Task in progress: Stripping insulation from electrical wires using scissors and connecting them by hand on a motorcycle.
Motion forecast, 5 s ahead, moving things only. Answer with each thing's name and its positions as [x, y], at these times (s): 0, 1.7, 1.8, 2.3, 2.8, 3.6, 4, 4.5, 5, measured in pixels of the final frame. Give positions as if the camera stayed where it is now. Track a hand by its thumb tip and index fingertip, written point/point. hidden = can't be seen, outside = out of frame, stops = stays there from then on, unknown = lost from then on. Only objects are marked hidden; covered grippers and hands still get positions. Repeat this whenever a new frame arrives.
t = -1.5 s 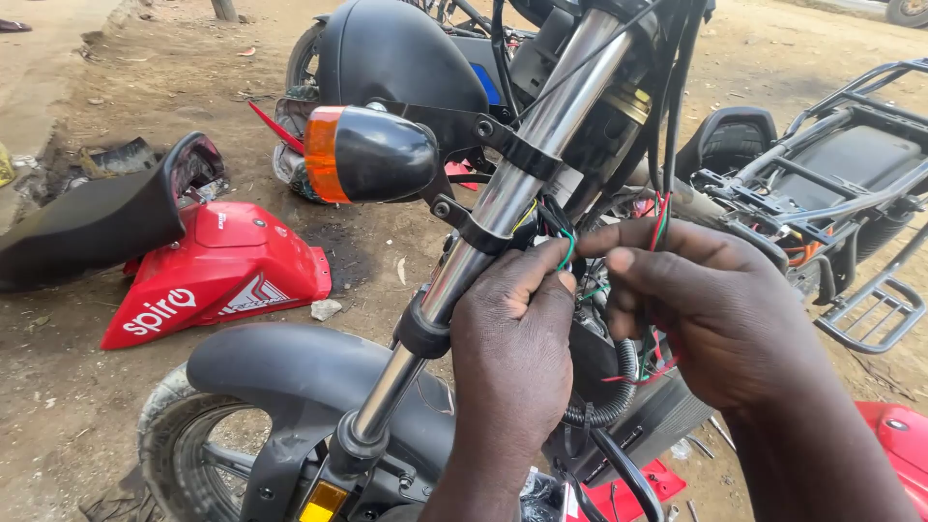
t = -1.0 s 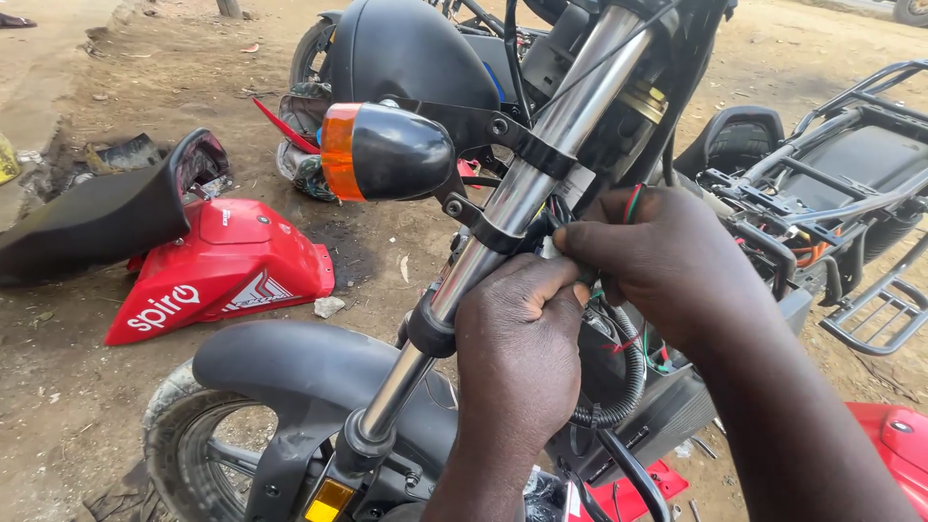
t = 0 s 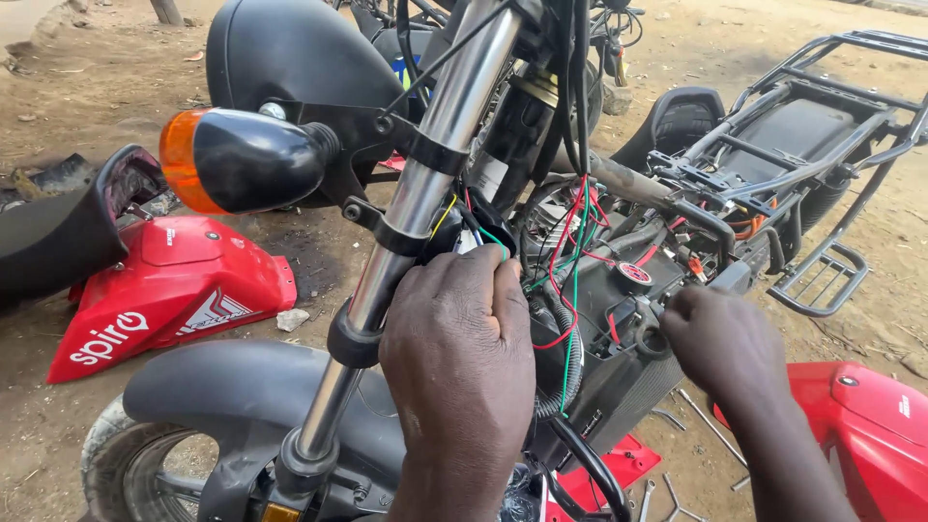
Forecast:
grey-handled scissors: [644, 319] [644, 319] [644, 319] [653, 321] [632, 407] [507, 365] [510, 360] [496, 334] [487, 331]
green wire bundle with white connector: [489, 244] [492, 244] [491, 250] [490, 245] [465, 238] [456, 244] [454, 250] stops
left hand: [505, 264]/[502, 263] [490, 272]/[500, 251] [488, 280]/[500, 253] [490, 273]/[505, 250] [484, 251]/[466, 252] [441, 264]/[445, 237] [439, 269]/[445, 235] [439, 269]/[445, 242] [437, 269]/[444, 248]
right hand: [675, 317]/[678, 327] [748, 455]/[748, 435] [698, 368]/[708, 365] [671, 350]/[697, 356] [719, 507]/[635, 458] [594, 447]/[512, 412] [604, 439]/[513, 418] [559, 411]/[492, 384] [543, 412]/[509, 410]

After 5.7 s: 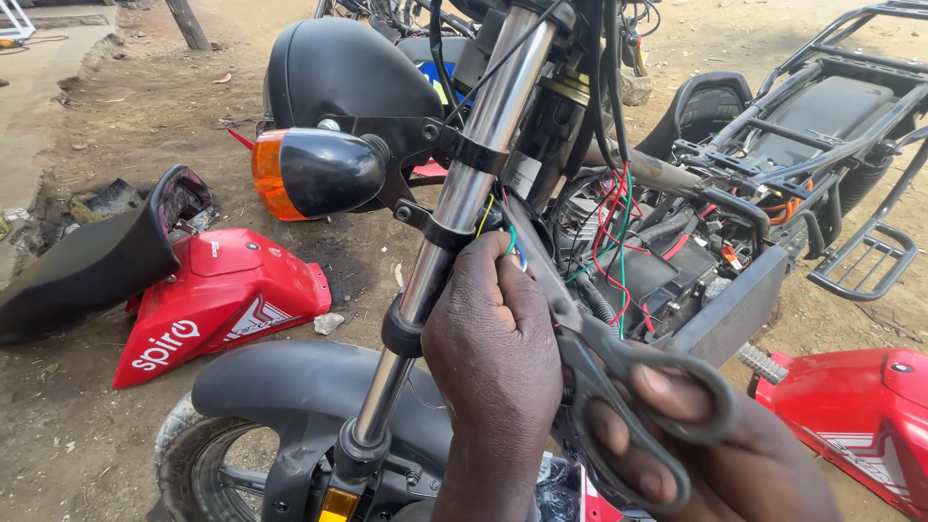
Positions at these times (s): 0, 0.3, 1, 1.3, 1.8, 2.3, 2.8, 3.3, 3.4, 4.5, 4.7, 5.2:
grey-handled scissors: [566, 312] [646, 342] [588, 349] [614, 342] [638, 351] [630, 327] [642, 321] [644, 330] [642, 329] [610, 332] [610, 330] [600, 307]
green wire bundle with white connector: [513, 242] [518, 237] [512, 238] [516, 236] [515, 227] [513, 219] [515, 227] [516, 230] [516, 229] [512, 232] [517, 229] [520, 248]
left hand: [503, 264]/[510, 241] [524, 268]/[522, 234] [502, 252]/[496, 236] [504, 262]/[505, 233] [511, 239]/[507, 257] [503, 241]/[498, 221] [496, 252]/[497, 245] [508, 250]/[504, 241] [507, 250]/[503, 234] [504, 245]/[505, 232] [511, 245]/[506, 234] [522, 257]/[517, 233]
right hand: [641, 381]/[609, 415] [709, 430]/[655, 400] [660, 422]/[617, 436] [678, 425]/[627, 426] [689, 429]/[636, 454] [672, 401]/[624, 419] [695, 394]/[628, 371] [706, 394]/[625, 377] [704, 395]/[622, 376] [667, 401]/[610, 387] [664, 399]/[607, 386] [640, 382]/[611, 377]

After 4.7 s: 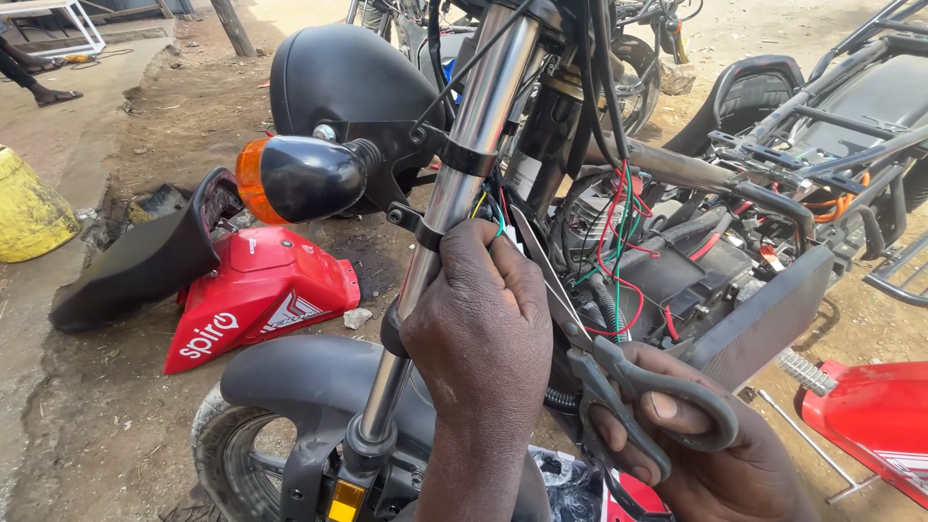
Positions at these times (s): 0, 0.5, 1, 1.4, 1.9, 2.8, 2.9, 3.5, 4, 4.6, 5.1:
grey-handled scissors: [576, 335] [563, 312] [551, 303] [561, 310] [632, 340] [594, 334] [591, 334] [587, 344] [582, 333] [588, 344] [588, 340]
green wire bundle with white connector: [503, 228] [505, 247] [509, 246] [508, 248] [520, 240] [515, 244] stops
left hand: [496, 245]/[491, 233] [506, 256]/[503, 232] [494, 260]/[507, 244] [485, 266]/[506, 261] [518, 260]/[533, 244] [515, 265]/[531, 259] [516, 266]/[533, 261] [504, 261]/[521, 260] [502, 261]/[520, 273] stops
right hand: [651, 408]/[599, 392] [625, 389]/[601, 382] [595, 380]/[575, 388] [593, 383]/[567, 364] [610, 422]/[608, 354] [580, 417]/[606, 343] [575, 418]/[602, 336] [571, 433]/[587, 356] [566, 415]/[605, 335] [576, 441]/[589, 363] [577, 426]/[607, 341]

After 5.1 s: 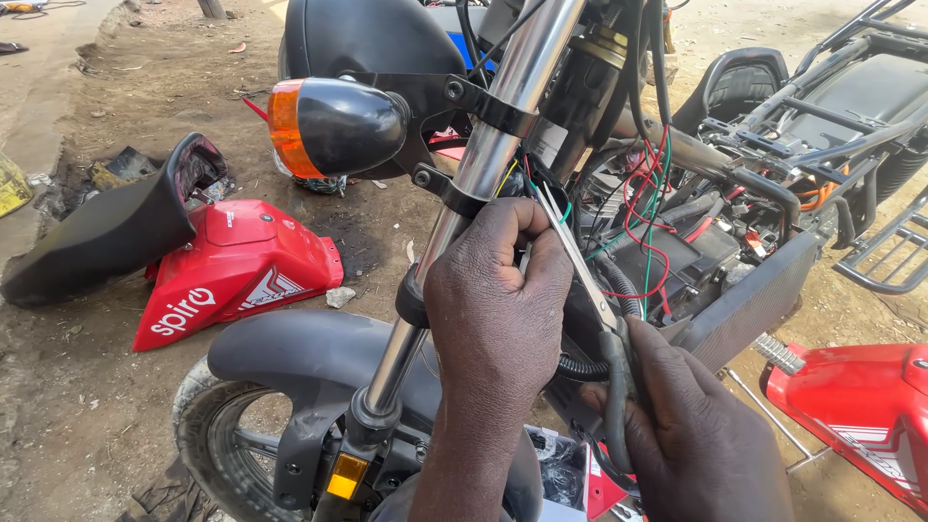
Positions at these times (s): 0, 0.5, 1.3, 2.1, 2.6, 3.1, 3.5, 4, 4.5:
grey-handled scissors: [606, 313] [604, 323] [601, 332] [602, 314] [591, 320] [607, 309] [600, 310] [595, 323] [631, 313]
left hand: [542, 232]/[548, 241] [541, 231]/[556, 235] [542, 229]/[556, 226] [531, 234]/[539, 263] [534, 236]/[553, 228] [528, 233]/[537, 257] [530, 231]/[538, 256] [534, 240]/[553, 244] [526, 246]/[535, 264]
right hand: [595, 397]/[624, 314] [592, 415]/[598, 342] [603, 420]/[569, 360] [587, 397]/[606, 316] [660, 404]/[561, 374] [596, 386]/[622, 309] [586, 392]/[616, 317] [651, 405]/[572, 369] [640, 395]/[641, 325]

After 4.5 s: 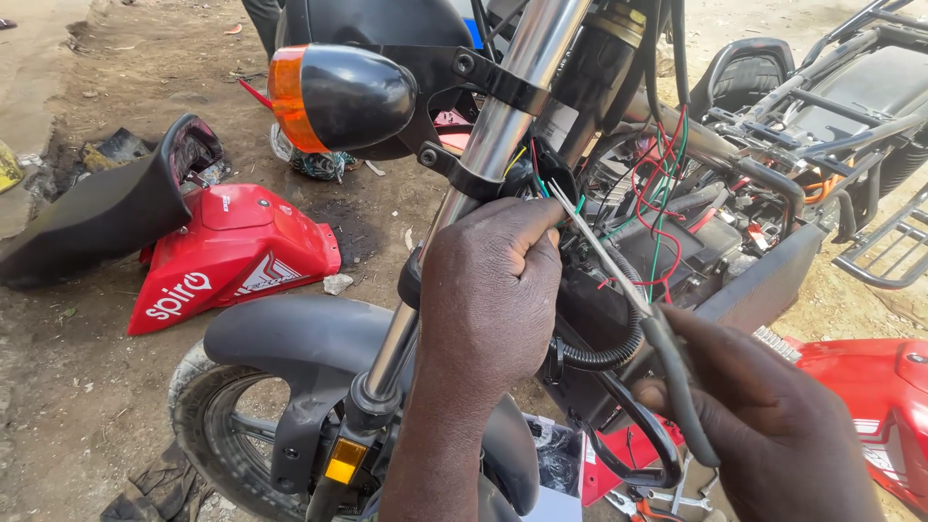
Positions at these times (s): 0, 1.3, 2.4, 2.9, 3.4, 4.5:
grey-handled scissors: [639, 302] [633, 299] [608, 274] [629, 274] [626, 260] [617, 265]
green wire bundle with white connector: [555, 200] [518, 201] [537, 148] [563, 141] [566, 147] [566, 153]
left hand: [537, 230]/[546, 249] [511, 214]/[497, 205] [552, 213]/[537, 159] [552, 188]/[554, 122] [542, 180]/[548, 146] [542, 183]/[540, 138]
right hand: [648, 386]/[650, 315] [653, 387]/[673, 302] [612, 352]/[593, 324] [618, 351]/[621, 295] [622, 329]/[626, 284] [606, 337]/[597, 287]

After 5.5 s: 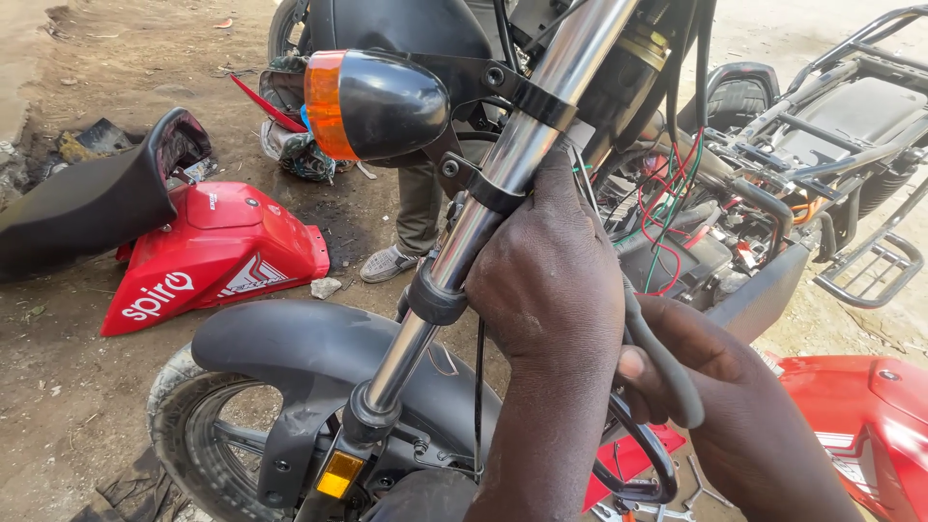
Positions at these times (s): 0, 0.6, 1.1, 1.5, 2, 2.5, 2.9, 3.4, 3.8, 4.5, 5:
green wire bundle with white connector: [580, 170] [582, 168] [576, 171] [579, 167] [574, 166] [569, 175] [569, 174] [578, 172] [560, 164] [570, 177] [562, 173]
left hand: [559, 179]/[560, 162] [550, 191]/[564, 186] [552, 185]/[561, 175] [548, 185]/[563, 184] [550, 185]/[564, 191] [559, 178]/[563, 200] [550, 190]/[559, 201] [554, 201]/[564, 203] [554, 211]/[565, 201] [549, 206]/[567, 214] [549, 204]/[562, 190]
right hand: [619, 360]/[595, 336] [619, 353]/[625, 306] [609, 355]/[594, 322] [613, 359]/[618, 318] [622, 356]/[637, 303] [608, 364]/[591, 319] [600, 357]/[598, 322] [617, 357]/[617, 307] [642, 348]/[628, 345] [619, 364]/[615, 318] [625, 353]/[633, 320]

